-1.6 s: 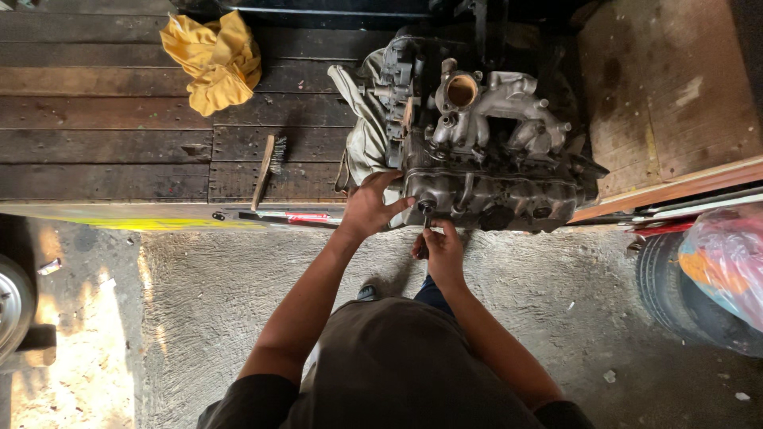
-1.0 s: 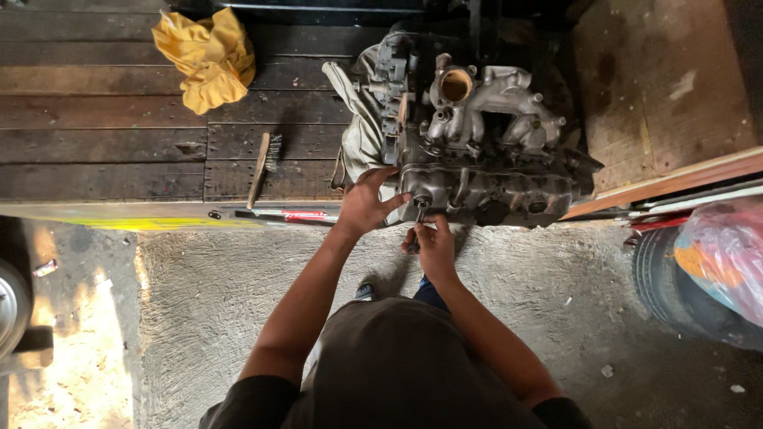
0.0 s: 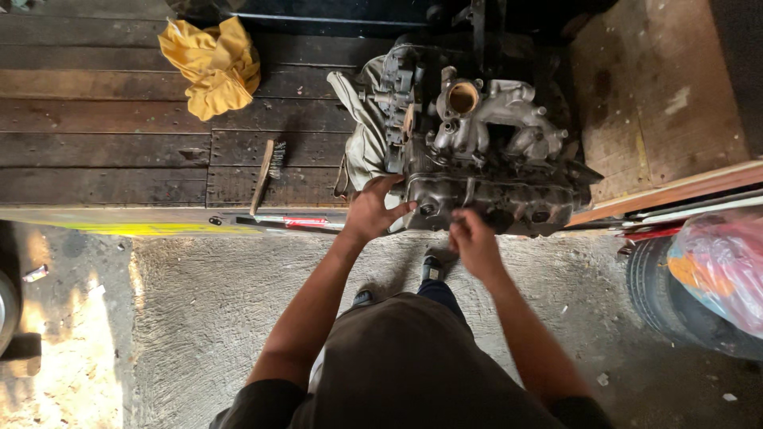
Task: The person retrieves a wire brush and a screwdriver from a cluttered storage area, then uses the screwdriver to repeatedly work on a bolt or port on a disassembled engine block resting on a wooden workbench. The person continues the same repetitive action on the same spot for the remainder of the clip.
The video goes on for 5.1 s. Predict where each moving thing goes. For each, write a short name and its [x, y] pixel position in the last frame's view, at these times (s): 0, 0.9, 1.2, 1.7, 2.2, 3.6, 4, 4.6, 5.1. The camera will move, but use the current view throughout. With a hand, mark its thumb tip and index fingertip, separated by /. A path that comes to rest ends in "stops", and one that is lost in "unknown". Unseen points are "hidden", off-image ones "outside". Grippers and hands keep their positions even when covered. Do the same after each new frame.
small metal wrench: [454, 219] [429, 228] [427, 229] [424, 226] [433, 228] [459, 215] [435, 228] [426, 227] [433, 228]
right hand: [453, 225]/[451, 216] [430, 238]/[427, 232] [427, 237]/[425, 232] [422, 233]/[422, 231] [431, 236]/[432, 235] [462, 221]/[462, 217] [438, 237]/[439, 234] [425, 233]/[425, 230] [433, 235]/[434, 230]

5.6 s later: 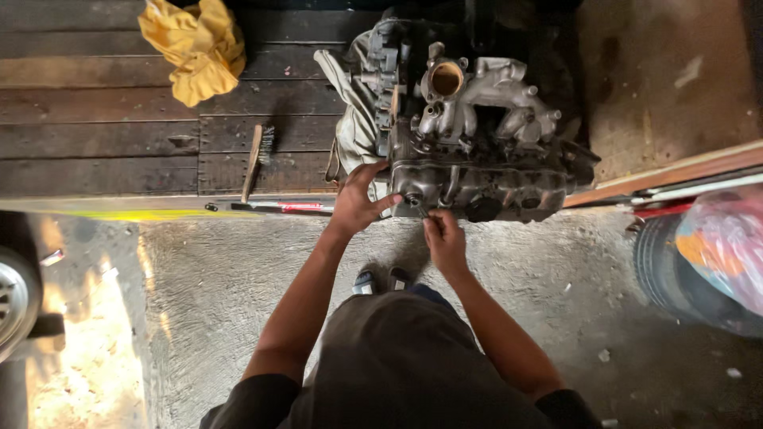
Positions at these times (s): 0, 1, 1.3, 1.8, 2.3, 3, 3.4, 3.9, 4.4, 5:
left hand: [405, 202]/[385, 163] [400, 197]/[377, 162] [401, 199]/[380, 165] [402, 202]/[382, 169] [403, 204]/[382, 169] [403, 201]/[381, 165] [401, 200]/[381, 165] [404, 204]/[385, 168] [410, 203]/[391, 167] [401, 186]/[382, 155]
right hand: [425, 223]/[426, 219] [428, 223]/[428, 219] [423, 223]/[422, 219] [423, 227]/[421, 222] [426, 223]/[426, 218] [433, 211]/[435, 208] [439, 208]/[438, 208] [427, 231]/[425, 227] [428, 228]/[426, 224] [429, 209]/[430, 202]

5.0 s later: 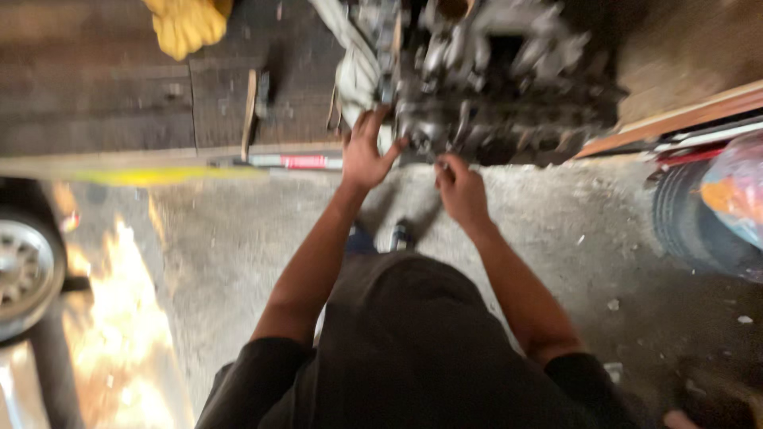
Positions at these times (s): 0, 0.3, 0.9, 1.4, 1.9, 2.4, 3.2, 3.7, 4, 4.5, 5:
small metal wrench: [439, 163] [430, 167] [431, 169] [435, 169] [437, 159] [446, 153] [424, 175] stops
left hand: [406, 142]/[387, 108] [405, 148]/[386, 114] [406, 153]/[389, 116] stops
right hand: [436, 168]/[438, 160] [430, 178]/[430, 170] [435, 176]/[435, 170] [440, 178]/[444, 172] [447, 163]/[449, 166] [461, 161]/[458, 158] [426, 180]/[421, 180] stops

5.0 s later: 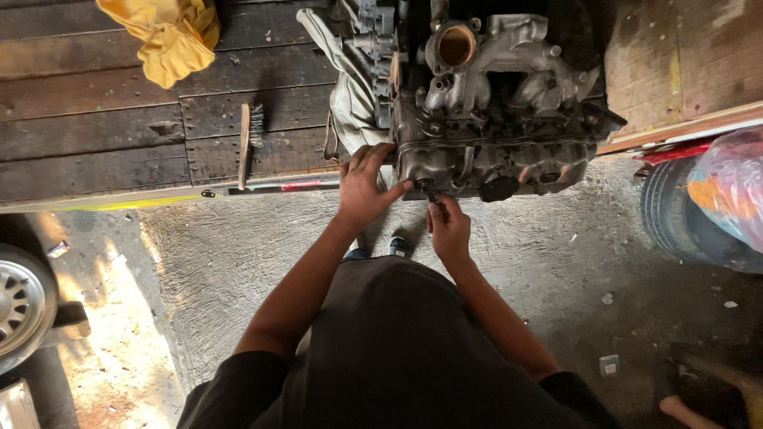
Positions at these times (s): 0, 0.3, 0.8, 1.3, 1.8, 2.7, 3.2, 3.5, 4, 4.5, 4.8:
small metal wrench: [433, 198] [432, 198] [452, 174] [453, 185] [427, 196] [429, 195] [440, 189] [451, 138] [449, 192] [426, 191] [424, 190]
right hand: [431, 205]/[429, 201] [432, 206]/[431, 201] [462, 186]/[456, 192] [452, 191]/[449, 182] [429, 206]/[425, 198] [428, 204]/[424, 197] [444, 198]/[441, 187] [473, 152]/[461, 150] [447, 204]/[444, 196] [430, 202]/[427, 193] [428, 200]/[425, 192]

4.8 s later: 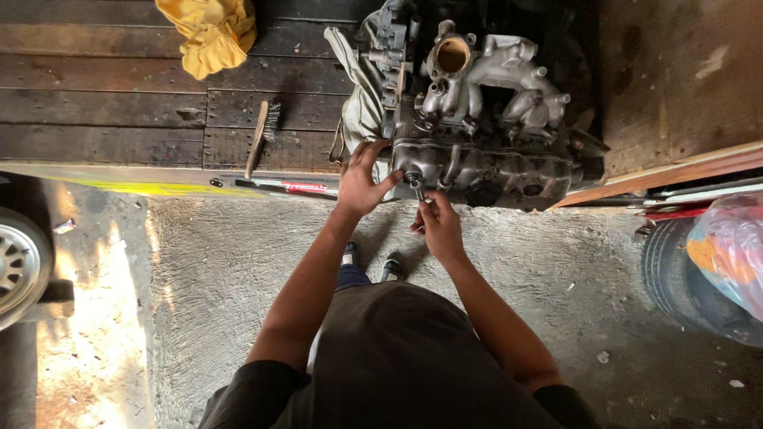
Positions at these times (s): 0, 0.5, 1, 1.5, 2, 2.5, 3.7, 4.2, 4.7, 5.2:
small metal wrench: [420, 194] [421, 192] [427, 191] [447, 182] [422, 198] [422, 196] [440, 194] [422, 206] [423, 203] [429, 201]
right hand: [422, 204]/[420, 197] [422, 202]/[424, 198] [430, 198]/[433, 194] [450, 191]/[447, 187] [424, 209]/[422, 203] [421, 203]/[420, 198] [450, 206]/[450, 199] [424, 216]/[421, 209] [421, 212]/[421, 204] [429, 207]/[428, 201]

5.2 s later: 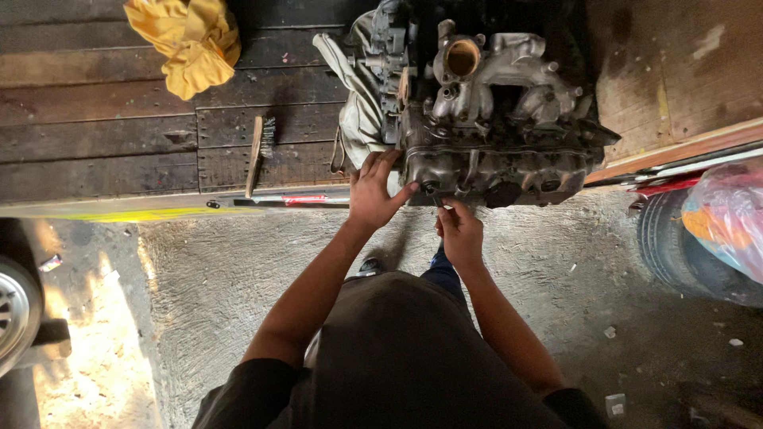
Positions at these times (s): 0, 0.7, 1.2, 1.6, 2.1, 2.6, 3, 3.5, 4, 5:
small metal wrench: [440, 204] [436, 202] [445, 201] [447, 195] [444, 189] [453, 197] [438, 206] [431, 205] [435, 201] [438, 185]
right hand: [441, 210]/[439, 203] [438, 210]/[435, 205] [445, 210]/[446, 201] [450, 204]/[450, 193] [452, 194]/[458, 201] [459, 205]/[457, 198] [442, 216]/[437, 209] [433, 215]/[427, 211] [435, 209]/[432, 204] [465, 193]/[450, 190]

